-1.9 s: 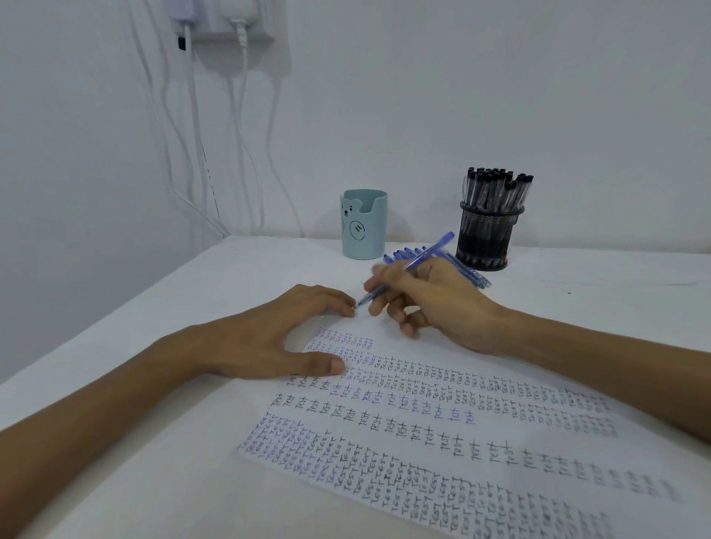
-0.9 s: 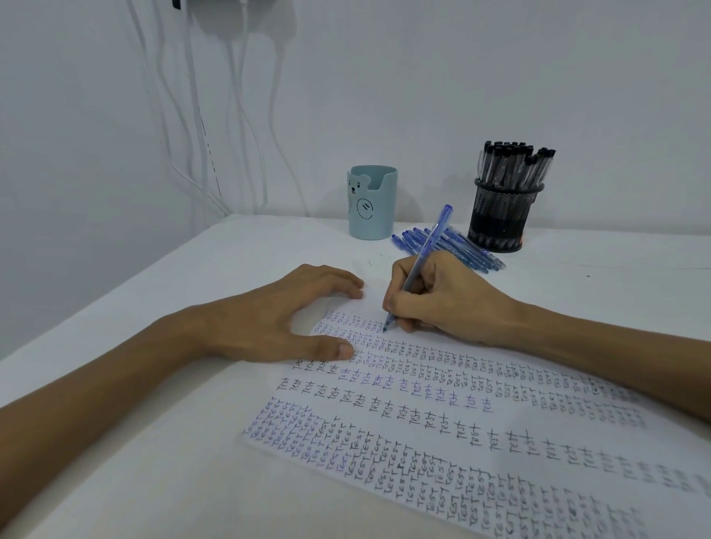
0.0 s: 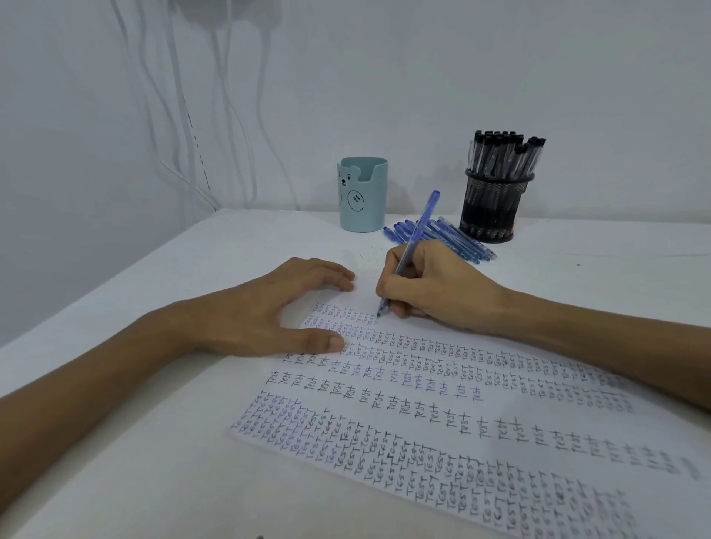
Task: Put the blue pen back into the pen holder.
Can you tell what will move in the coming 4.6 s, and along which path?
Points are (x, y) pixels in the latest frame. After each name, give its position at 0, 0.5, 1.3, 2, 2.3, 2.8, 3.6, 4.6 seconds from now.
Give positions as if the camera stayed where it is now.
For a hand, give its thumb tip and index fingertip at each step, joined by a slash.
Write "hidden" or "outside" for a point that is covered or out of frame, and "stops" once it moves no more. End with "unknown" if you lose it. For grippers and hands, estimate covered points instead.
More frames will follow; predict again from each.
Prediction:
blue pen: (409, 252) (409, 252) (410, 250) (421, 231) hidden hidden hidden hidden
bunch of blue pens: (442, 237) (442, 237) (442, 237) (442, 237) (428, 249) (415, 235) (434, 248) (439, 249)
left hand: (337, 340)/(354, 287) (337, 340)/(355, 288) (337, 341)/(354, 289) (339, 337)/(354, 286) (338, 338)/(353, 286) (338, 340)/(353, 288) (359, 247)/(362, 246) (385, 208)/(375, 226)
right hand: (377, 289)/(388, 300) (379, 286)/(391, 299) (404, 220)/(393, 242) (397, 228)/(422, 237) (404, 229)/(433, 229) (384, 239)/(438, 220) (389, 241)/(420, 238) (406, 263)/(424, 252)

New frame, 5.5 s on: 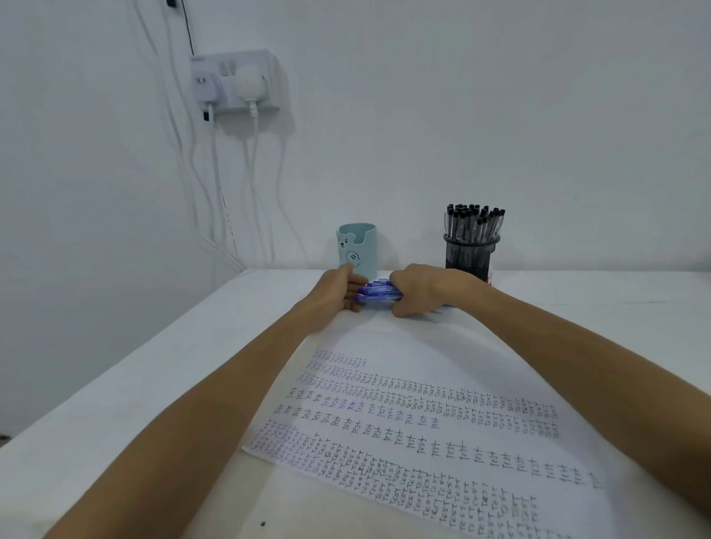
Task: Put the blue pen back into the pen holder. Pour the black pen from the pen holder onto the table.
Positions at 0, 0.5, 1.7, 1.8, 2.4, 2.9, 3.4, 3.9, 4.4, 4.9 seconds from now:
bunch of blue pens: (391, 292) (404, 247) (368, 200) (367, 207) (351, 235) stops
black mesh pen holder: (469, 258) (469, 258) (469, 258) (469, 258) (469, 258) (469, 264) (462, 264) (383, 283) (406, 276) (428, 260)
bunch of black pens: (472, 238) (472, 238) (472, 238) (472, 238) (472, 238) (472, 238) (462, 238) (357, 289) (341, 297) (342, 304)
left hand: (346, 265)/(365, 286) (335, 244)/(361, 267) (376, 252)/(347, 242) (375, 254)/(345, 243) (372, 269)/(345, 258) (388, 281)/(373, 268) (398, 274)/(380, 256) (357, 322)/(362, 237) (324, 327)/(325, 299) (342, 333)/(334, 302)
right hand: (395, 309)/(403, 296) (379, 238)/(382, 241) (361, 181)/(365, 187) (357, 196)/(362, 201) (359, 209)/(383, 201) (452, 271)/(479, 272) (440, 261)/(479, 238) (362, 315)/(367, 260) (411, 306)/(396, 249) (410, 276)/(437, 233)

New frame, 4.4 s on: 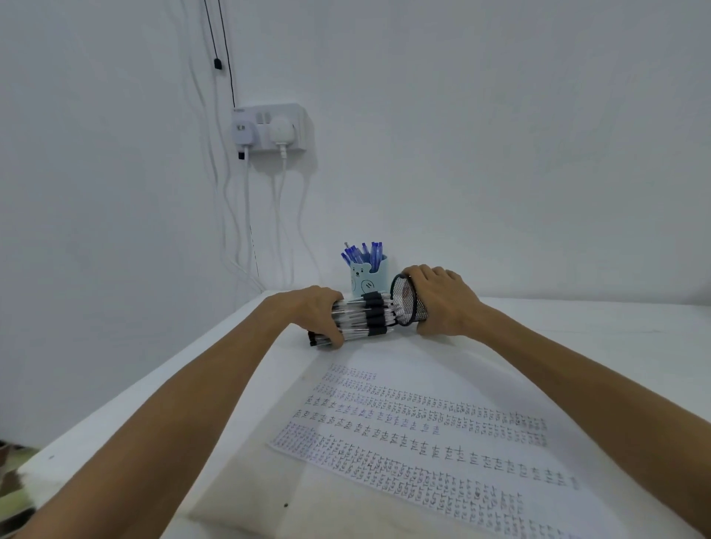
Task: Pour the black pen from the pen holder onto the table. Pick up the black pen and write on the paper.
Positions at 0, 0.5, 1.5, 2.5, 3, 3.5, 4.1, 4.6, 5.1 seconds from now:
black mesh pen holder: (413, 300) (434, 286) stops
bunch of black pens: (354, 318) (355, 324) (362, 342) (358, 342) (358, 342) (357, 335) (358, 331) stops
black pen with clear barrel: hidden hidden hidden (386, 357) (421, 320) (443, 313) (448, 317) (446, 324) (457, 336)
left hand: (338, 344)/(339, 319) (354, 350)/(347, 322) (386, 364)/(373, 300) (374, 314)/(360, 296) (369, 315)/(354, 299) (397, 383)/(394, 320) (391, 363)/(398, 324) (381, 377)/(386, 375) (385, 398)/(396, 365)
right hand: (418, 328)/(405, 276) (418, 300)/(443, 262) (420, 341)/(445, 316) (406, 350)/(400, 346) (419, 332)/(411, 342) (428, 319)/(420, 335) (465, 279)/(453, 328) (450, 296)/(427, 331) (422, 343)/(423, 358)

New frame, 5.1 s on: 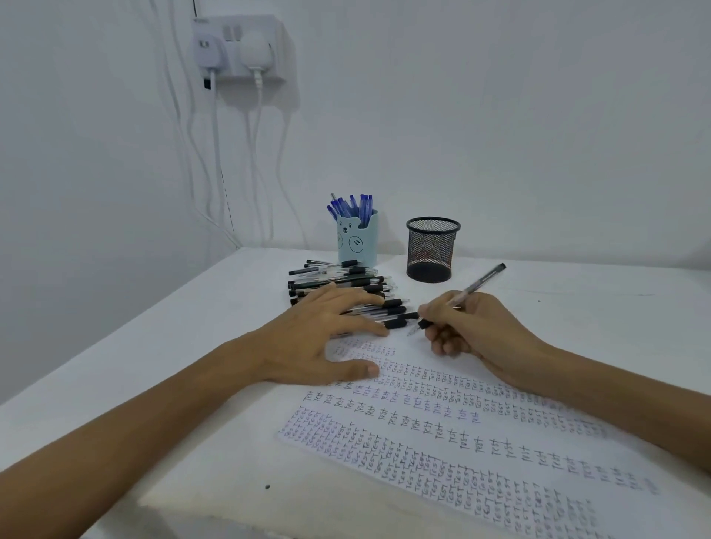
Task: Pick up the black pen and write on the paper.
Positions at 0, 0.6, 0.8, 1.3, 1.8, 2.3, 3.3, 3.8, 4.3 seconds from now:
black pen with clear barrel: (458, 298) (430, 299) (431, 300) (430, 302) (430, 302) (429, 301) (431, 299) (432, 295) (437, 291)
right hand: (419, 306)/(420, 321) (400, 330)/(405, 336) (402, 334)/(406, 339) (400, 334)/(405, 339) (401, 333)/(405, 338) (401, 334)/(407, 339) (403, 330)/(409, 338) (405, 325)/(414, 334) (418, 276)/(419, 283)

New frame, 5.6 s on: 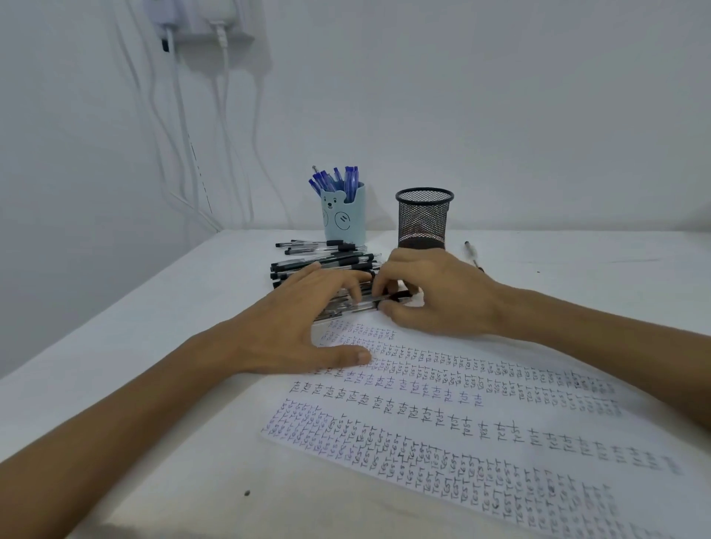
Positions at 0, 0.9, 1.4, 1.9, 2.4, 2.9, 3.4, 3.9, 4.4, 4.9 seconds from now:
black pen with clear barrel: (369, 303) (395, 278) (423, 229) (438, 256) (418, 273) (415, 274) (415, 273) (415, 271) (418, 269) (435, 259)
left hand: (372, 352)/(363, 303) (365, 348)/(368, 294) (363, 348)/(375, 320) stops
right hand: (384, 305)/(379, 299) (393, 280)/(401, 280) (401, 233)/(411, 262) (400, 265)/(408, 279) (394, 313)/(399, 321) (390, 314)/(396, 322) (391, 312)/(400, 319) (392, 311)/(401, 317) (393, 309)/(402, 315) (402, 268)/(395, 272)

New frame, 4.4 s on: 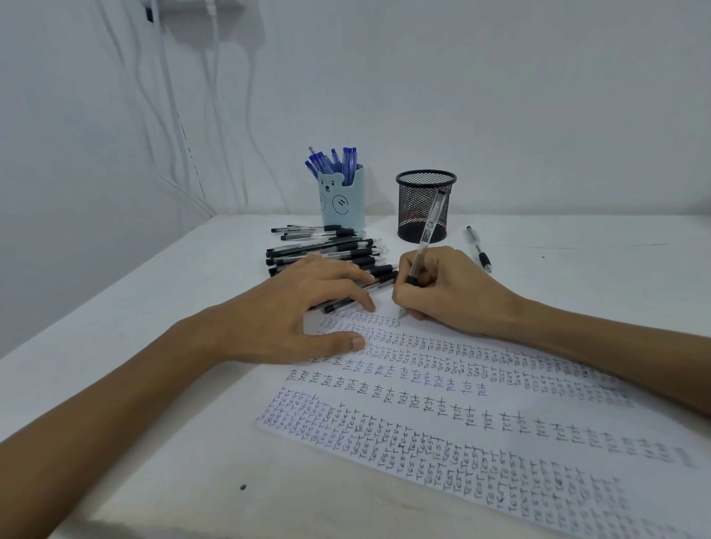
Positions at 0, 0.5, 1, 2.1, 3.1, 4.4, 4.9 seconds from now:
black pen with clear barrel: (422, 252) (440, 241) (421, 250) (496, 244) stops
black pen with clear barrel: hidden hidden hidden (374, 288) (356, 289) (434, 210) (426, 254)
left hand: (364, 337)/(376, 307) (363, 338)/(375, 307) (363, 337)/(375, 308) (364, 337)/(377, 307) (356, 335)/(362, 276) (366, 350)/(382, 293) (365, 352)/(381, 298)
right hand: (394, 296)/(404, 301) (404, 252)/(397, 257) (421, 221)/(410, 247) (471, 217)/(484, 215) (399, 264)/(391, 266) (399, 214)/(432, 257) (392, 282)/(392, 287)

